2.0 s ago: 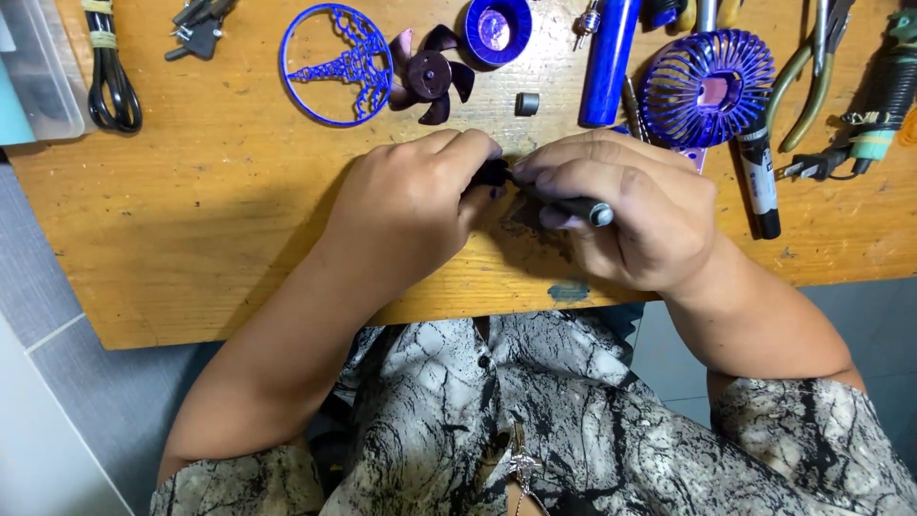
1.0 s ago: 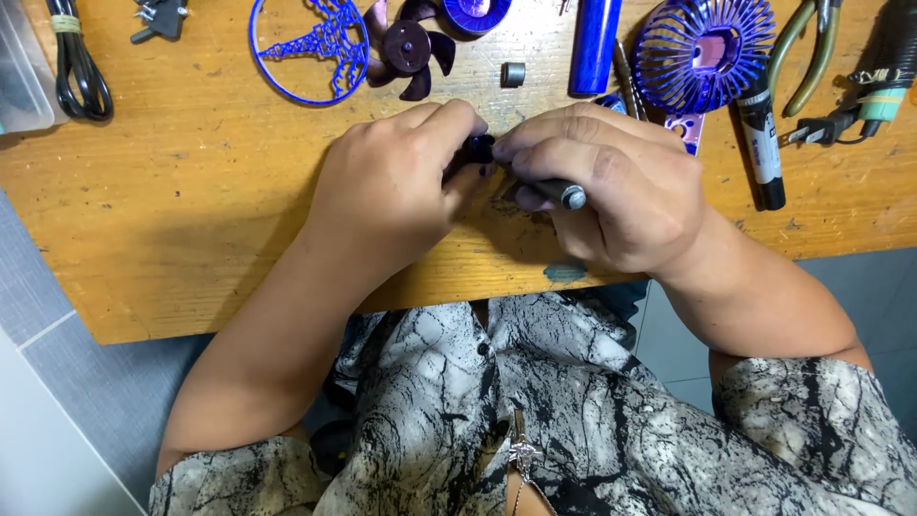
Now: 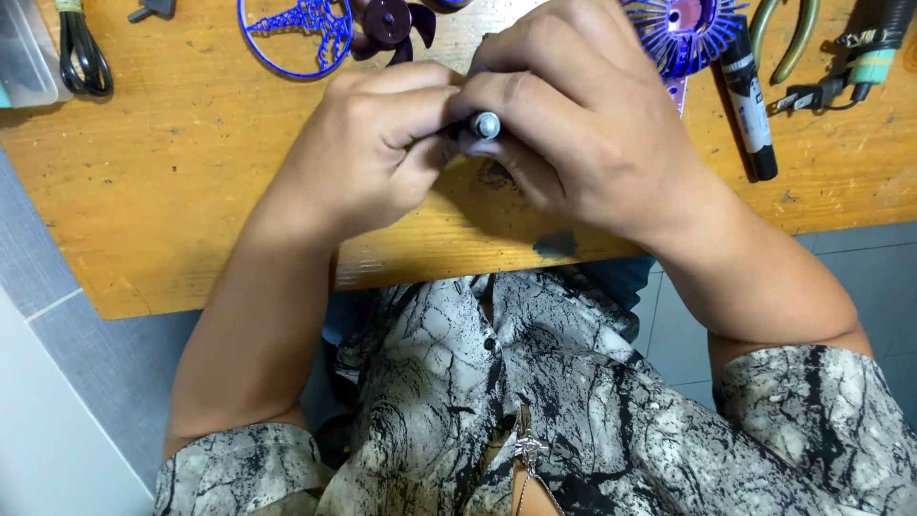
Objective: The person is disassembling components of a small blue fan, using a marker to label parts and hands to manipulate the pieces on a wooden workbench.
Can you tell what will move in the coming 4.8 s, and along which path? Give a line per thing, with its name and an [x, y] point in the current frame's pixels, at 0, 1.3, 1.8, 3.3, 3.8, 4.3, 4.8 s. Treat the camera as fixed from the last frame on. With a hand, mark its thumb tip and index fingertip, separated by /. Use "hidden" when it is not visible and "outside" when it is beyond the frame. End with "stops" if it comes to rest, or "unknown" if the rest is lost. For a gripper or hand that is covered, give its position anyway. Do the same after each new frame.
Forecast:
gray precision screwdriver: [480, 126] [486, 118] [475, 119] [477, 116] [483, 103] [476, 97] [417, 66]
blue rectangular block with two holes: hidden [575, 88] [568, 127] [567, 121] [600, 113] hidden hidden
left hand: [461, 124]/[467, 129] [460, 111]/[493, 102] [459, 117]/[491, 96] [447, 120]/[490, 112] [458, 118]/[487, 94] [467, 117]/[479, 104] [453, 98]/[467, 82]
right hand: [474, 154]/[461, 81] [567, 110]/[608, 50] [582, 187]/[607, 26] [544, 191]/[568, 21] [583, 137]/[620, 65] [499, 166]/[519, 68] [458, 138]/[473, 96]

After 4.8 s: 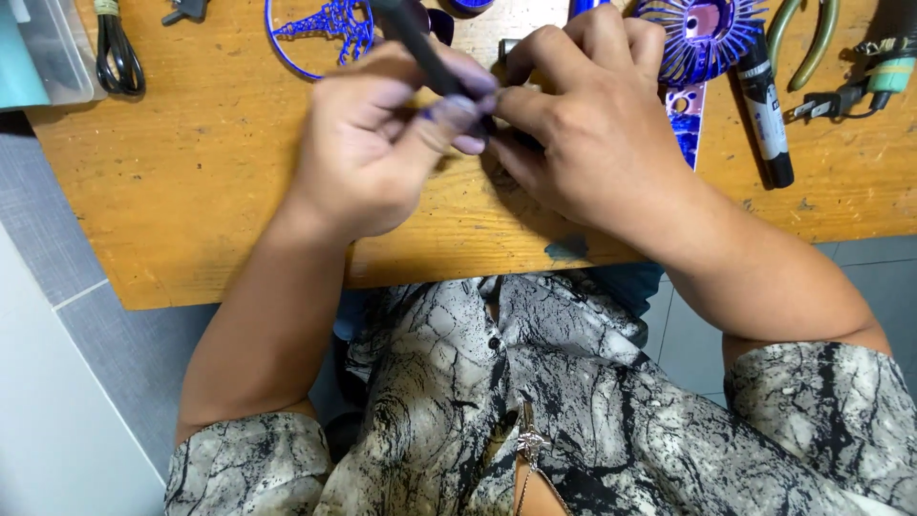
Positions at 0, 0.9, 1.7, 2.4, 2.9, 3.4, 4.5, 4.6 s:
gray precision screwdriver: [434, 66] [430, 76] [416, 113] [308, 49] [365, 32] [472, 102] [485, 113] [486, 112]
small blue motor housing with a band: hidden [528, 103] [609, 79] [513, 113] [480, 123] hidden hidden hidden
left hand: [468, 98]/[482, 82] [487, 128]/[497, 97] [488, 131]/[483, 97] [394, 65]/[384, 29] [417, 69]/[414, 5] [493, 121]/[506, 81] [488, 110]/[502, 97] [489, 111]/[501, 98]
right hand: [471, 135]/[487, 95] [541, 131]/[546, 79] [653, 87]/[569, 97] [519, 139]/[530, 97] [469, 133]/[489, 92] [569, 88]/[559, 57] [476, 128]/[504, 102] [477, 128]/[507, 105]

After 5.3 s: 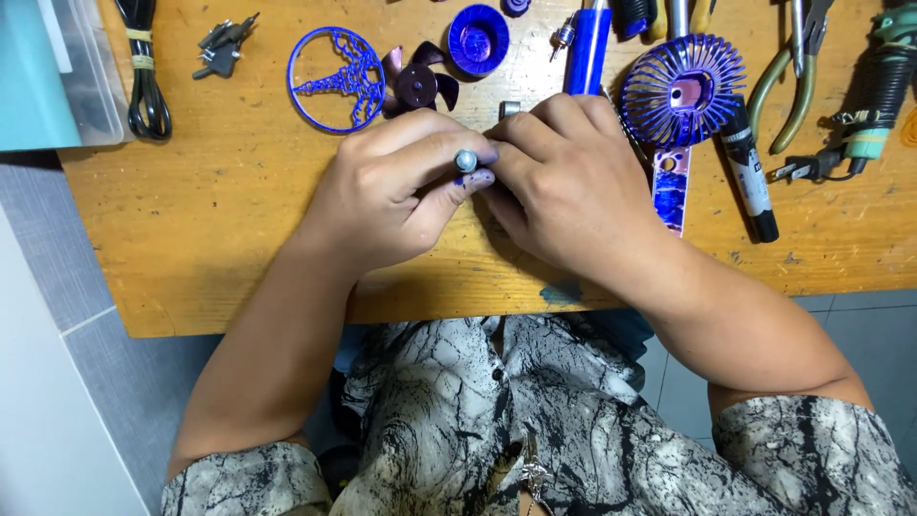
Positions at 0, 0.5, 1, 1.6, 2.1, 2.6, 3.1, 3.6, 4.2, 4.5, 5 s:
gray precision screwdriver: [466, 162] [470, 169] [471, 173] [483, 189] [483, 186] [483, 172] [491, 154] [499, 156] [484, 170] [490, 162] [484, 162]
blue rectangular block with two holes: hidden hidden hidden hidden hidden [574, 189] [598, 173] [615, 188] [574, 206] [602, 194] [584, 201]
left hand: [476, 167]/[487, 150] [475, 169]/[489, 158] [469, 169]/[486, 164] [462, 164]/[492, 171] [477, 168]/[495, 169] [488, 174]/[500, 158] stops
right hand: [476, 181]/[498, 153] [478, 178]/[507, 160] [478, 179]/[507, 163] [485, 183]/[508, 159] [484, 183]/[508, 161] [532, 196]/[549, 127] [588, 196]/[618, 127] [586, 239]/[614, 124] [554, 233]/[564, 127] [567, 223]/[594, 130] [569, 238]/[586, 141]

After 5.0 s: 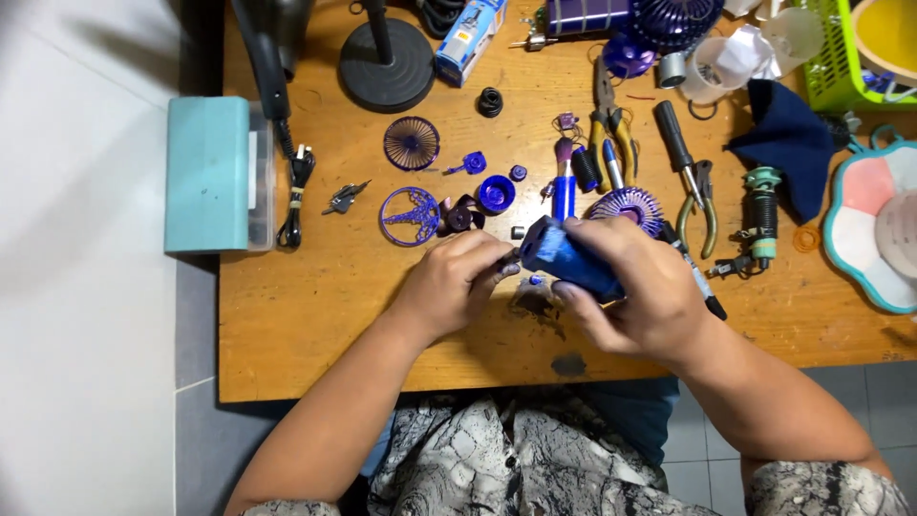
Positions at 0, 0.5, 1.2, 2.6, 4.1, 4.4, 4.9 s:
gray precision screwdriver: [507, 259] [511, 258] [514, 261] [443, 211] [490, 224] stops
small blue motor housing with a band: hidden hidden hidden [519, 252] [519, 215] [462, 164] [441, 163]
blue rectangular block with two holes: [570, 259] [586, 249] [575, 261] hidden [556, 240] stops
left hand: [501, 268]/[516, 255] [502, 267]/[516, 257] [503, 268]/[517, 259] [465, 229]/[476, 223] [528, 219]/[523, 191] [463, 178]/[464, 151] [427, 171]/[447, 147]
right hand: [565, 285]/[567, 227] [573, 277]/[576, 214] [576, 274]/[588, 238] [518, 265]/[531, 247] [569, 209]/[548, 195] [537, 267]/[530, 233] [580, 197]/[561, 184]

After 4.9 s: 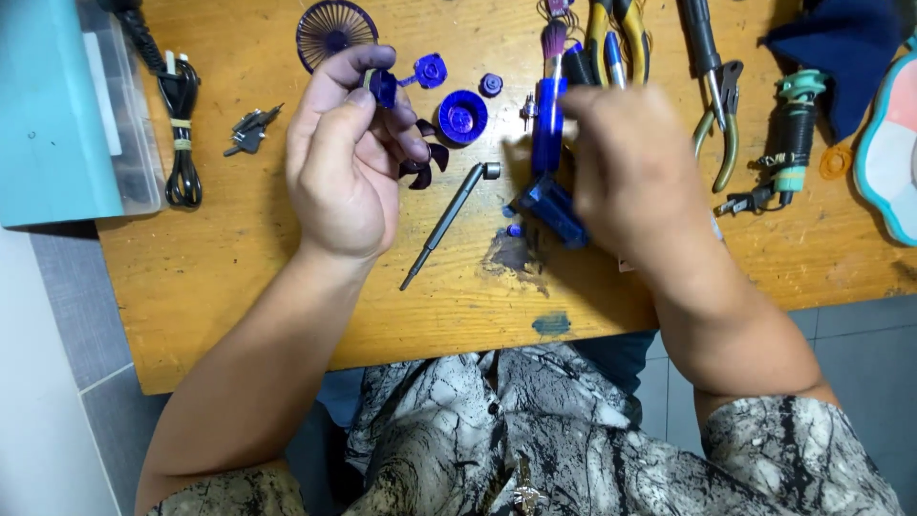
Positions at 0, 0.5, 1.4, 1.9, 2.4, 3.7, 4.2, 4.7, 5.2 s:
small blue motor housing with a band: [381, 87] [438, 132] [486, 147] [481, 137] [479, 136] [494, 160] [501, 166] [518, 174] [521, 181]
small gray curved magnet: [491, 171] [506, 166] [541, 155] [537, 160] [532, 172] [522, 188] [517, 197] [524, 208] [528, 214]
left hand: [361, 101]/[390, 61] [427, 127]/[458, 98] [478, 151]/[499, 123] [475, 143]/[490, 105] [484, 153]/[491, 119] [496, 178]/[501, 136] [502, 184]/[513, 143] [512, 197]/[529, 153] [516, 200]/[534, 159]
right hand: [578, 131]/[552, 113] [506, 184]/[506, 156] [550, 160]/[539, 132] [534, 161]/[532, 134] [529, 175]/[528, 149] [535, 196]/[524, 176] [554, 159]/[552, 158] [537, 159]/[536, 165] [539, 174]/[544, 181]

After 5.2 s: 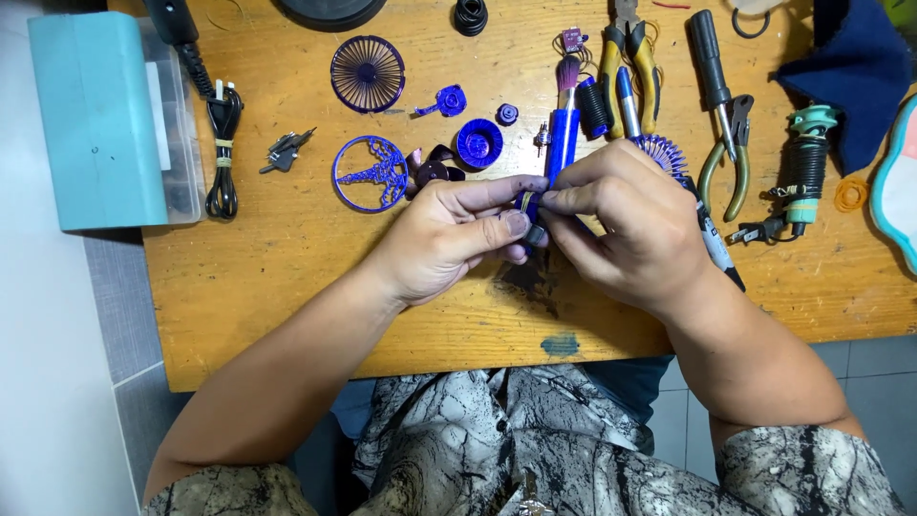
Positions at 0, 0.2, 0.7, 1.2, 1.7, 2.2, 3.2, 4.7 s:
small blue motor housing with a band: [529, 205] [529, 202] [511, 179] [511, 175] [495, 171] [510, 185] [518, 191] [505, 184]
small gray curved magnet: [536, 236] [536, 232] [520, 208] hidden hidden hidden hidden hidden
left hand: [524, 223]/[543, 184] [522, 215]/[542, 177] [504, 188]/[518, 145] [512, 192]/[517, 150] [492, 181]/[508, 147] [502, 194]/[520, 156] [521, 206]/[527, 169] [496, 205]/[519, 152]
right hand: [546, 199]/[549, 205] [544, 196]/[544, 196] [565, 194]/[529, 180] [527, 208]/[526, 196] [571, 186]/[570, 168] [557, 194]/[556, 195] [538, 198]/[535, 199] [542, 215]/[543, 186]

